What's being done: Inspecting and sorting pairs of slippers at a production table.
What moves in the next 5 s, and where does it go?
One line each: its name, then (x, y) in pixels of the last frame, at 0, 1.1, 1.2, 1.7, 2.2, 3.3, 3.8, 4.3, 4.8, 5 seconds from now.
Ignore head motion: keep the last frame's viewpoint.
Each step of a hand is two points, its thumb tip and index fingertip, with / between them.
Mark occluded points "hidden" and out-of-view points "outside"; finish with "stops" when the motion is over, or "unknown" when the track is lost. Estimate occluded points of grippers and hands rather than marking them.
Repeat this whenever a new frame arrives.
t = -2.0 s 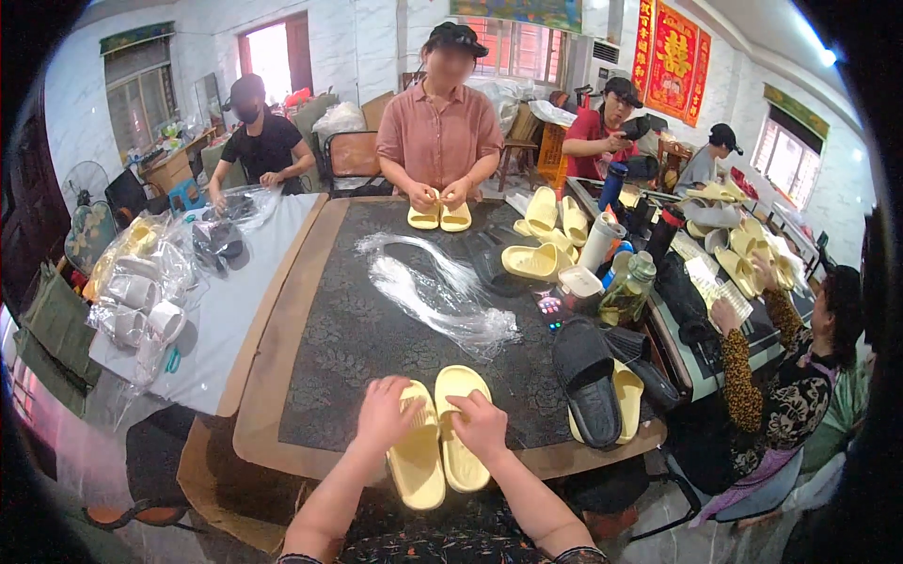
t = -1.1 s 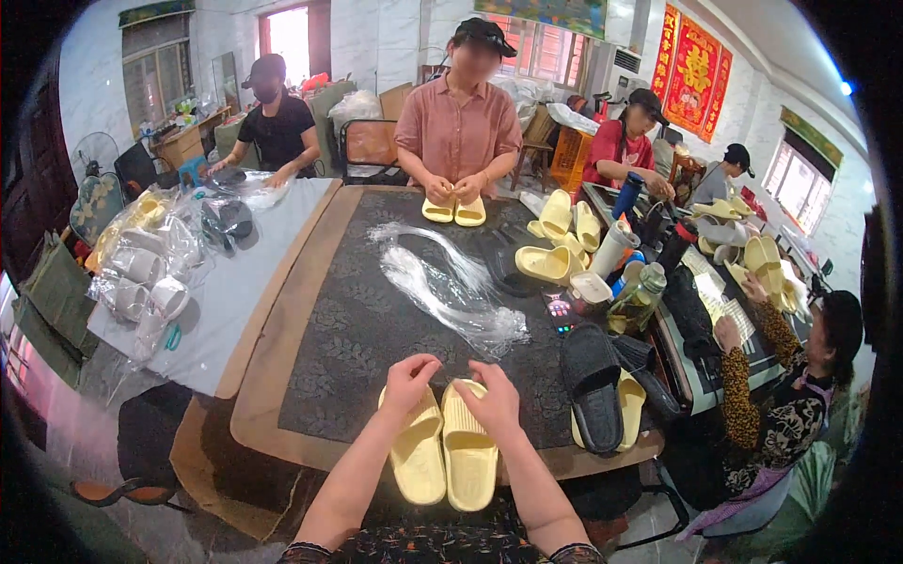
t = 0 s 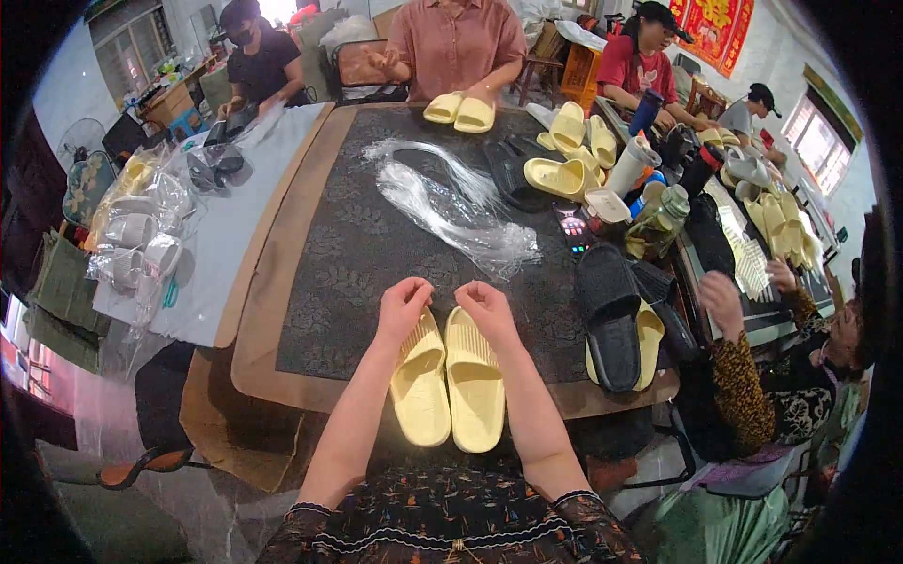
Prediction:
left hand: (428, 288)/(431, 291) (436, 287)/(436, 287) (438, 287)/(437, 286) (459, 322)/(459, 321) (459, 314)/(460, 317) (458, 316)/(458, 319) stops
right hand: (457, 297)/(458, 296) (439, 364)/(444, 359) (448, 343)/(448, 341) (481, 296)/(479, 302) (471, 307)/(472, 308) (476, 303)/(478, 306) (465, 312)/(467, 314) (470, 308)/(472, 309) (468, 310)/(470, 312) (462, 315)/(464, 316)

